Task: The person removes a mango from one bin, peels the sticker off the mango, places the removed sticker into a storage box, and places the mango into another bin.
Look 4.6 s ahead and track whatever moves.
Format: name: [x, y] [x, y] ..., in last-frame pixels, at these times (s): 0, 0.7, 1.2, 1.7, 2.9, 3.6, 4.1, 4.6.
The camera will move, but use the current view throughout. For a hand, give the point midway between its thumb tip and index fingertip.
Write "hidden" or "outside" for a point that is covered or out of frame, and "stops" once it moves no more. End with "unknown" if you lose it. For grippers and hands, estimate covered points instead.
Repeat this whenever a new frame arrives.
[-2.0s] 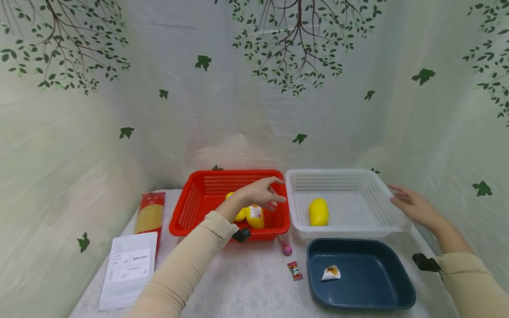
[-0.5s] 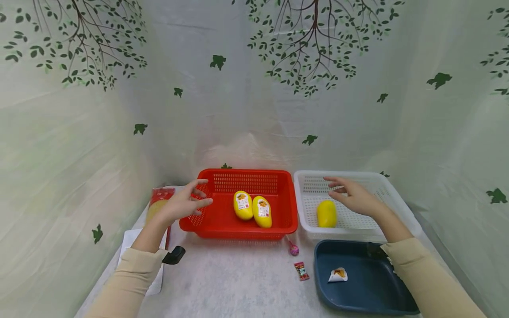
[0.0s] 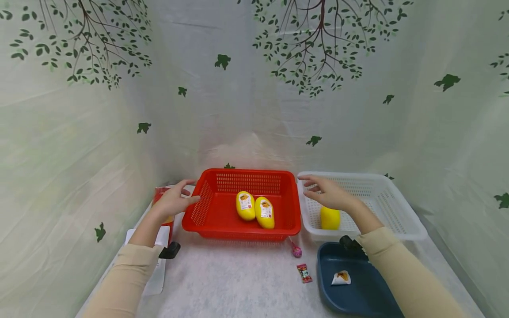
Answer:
yellow mango: [246, 206] [246, 206] [246, 206] [246, 206] [236, 211] [231, 215] [235, 204] [241, 201]
white printed fruit sticker: [246, 202] [246, 202] [246, 202] [246, 202] [234, 207] [228, 215] [231, 202] [238, 198]
right hand: [293, 187] [270, 189] [252, 188] [236, 189] [231, 202] [219, 207] [224, 193] [231, 188]

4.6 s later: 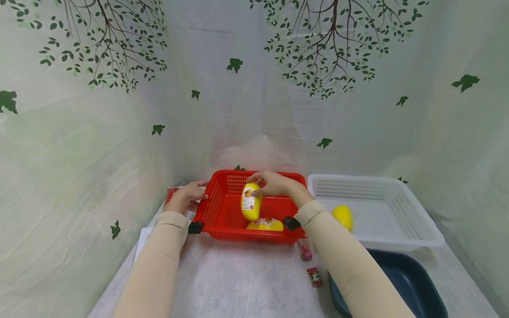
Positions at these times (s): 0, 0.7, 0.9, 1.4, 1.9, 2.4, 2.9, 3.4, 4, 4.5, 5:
yellow mango: [251, 202] [266, 213] [269, 220] [273, 238] [272, 262] [269, 284] [267, 291] stops
white printed fruit sticker: [248, 200] [265, 210] [268, 218] [272, 235] [271, 259] [268, 281] [266, 287] [267, 283] [271, 284] stops
left hand: [202, 189] [201, 191] [201, 192] [199, 197] [196, 208] [219, 248] [230, 275] [243, 283] [254, 283] [262, 280] [261, 282]
right hand: [242, 189] [257, 200] [261, 207] [264, 223] [263, 244] [261, 265] [260, 272] [260, 271] [263, 273] stops

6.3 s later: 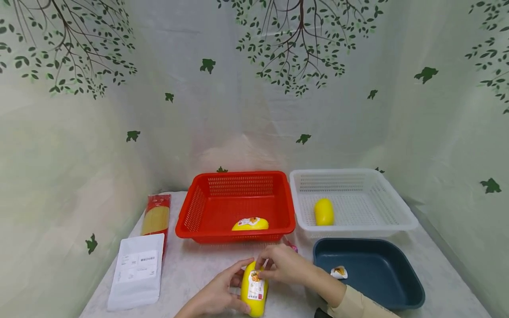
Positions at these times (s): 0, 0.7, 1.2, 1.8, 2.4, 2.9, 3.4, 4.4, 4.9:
white printed fruit sticker: [256, 286] [257, 287] [256, 287] [256, 288] [257, 289] [256, 291] [257, 290] [262, 287] [280, 274]
right hand: [250, 274] [251, 272] [249, 274] [250, 276] [253, 277] [255, 278] [256, 279] [260, 277] [272, 272]

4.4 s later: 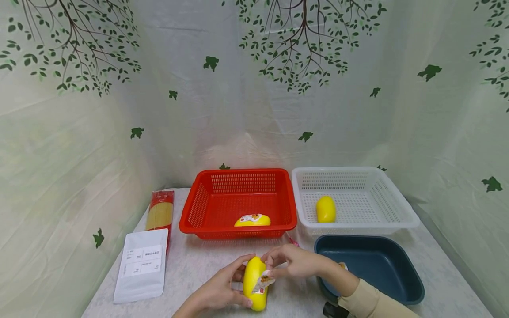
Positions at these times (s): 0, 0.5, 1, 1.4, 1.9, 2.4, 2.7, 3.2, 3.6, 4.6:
white printed fruit sticker: [263, 282] [281, 268] [323, 256] [353, 261] [361, 268] stops
right hand: [262, 272] [273, 267] [315, 254] [344, 259] [352, 265] [351, 265] [351, 265] [351, 265] [350, 264] [362, 212]

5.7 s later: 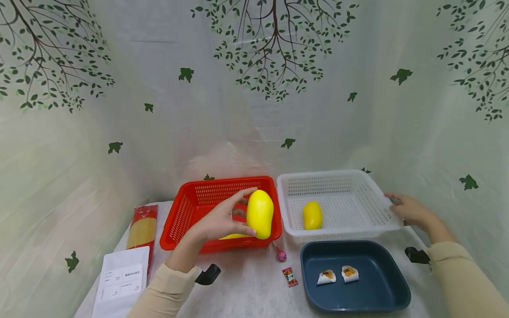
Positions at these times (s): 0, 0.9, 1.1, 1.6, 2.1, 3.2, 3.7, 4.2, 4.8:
yellow mango: [260, 214] [284, 199] [288, 194] [296, 192] [310, 193] [330, 208] [330, 213] [335, 214] [337, 216]
left hand: [249, 210] [275, 194] [279, 191] [289, 188] [304, 189] [322, 205] [321, 210] [326, 210] [330, 207]

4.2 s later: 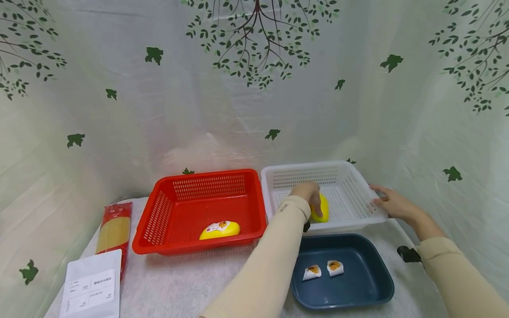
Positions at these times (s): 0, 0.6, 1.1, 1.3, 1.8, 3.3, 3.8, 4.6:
left hand: [312, 204] [316, 202] [312, 199] [308, 196] [295, 193] [249, 204] [220, 199] [180, 187]
right hand: [364, 194] [365, 193] [365, 194] [366, 194] [363, 193] [329, 193] [302, 198] [276, 208]

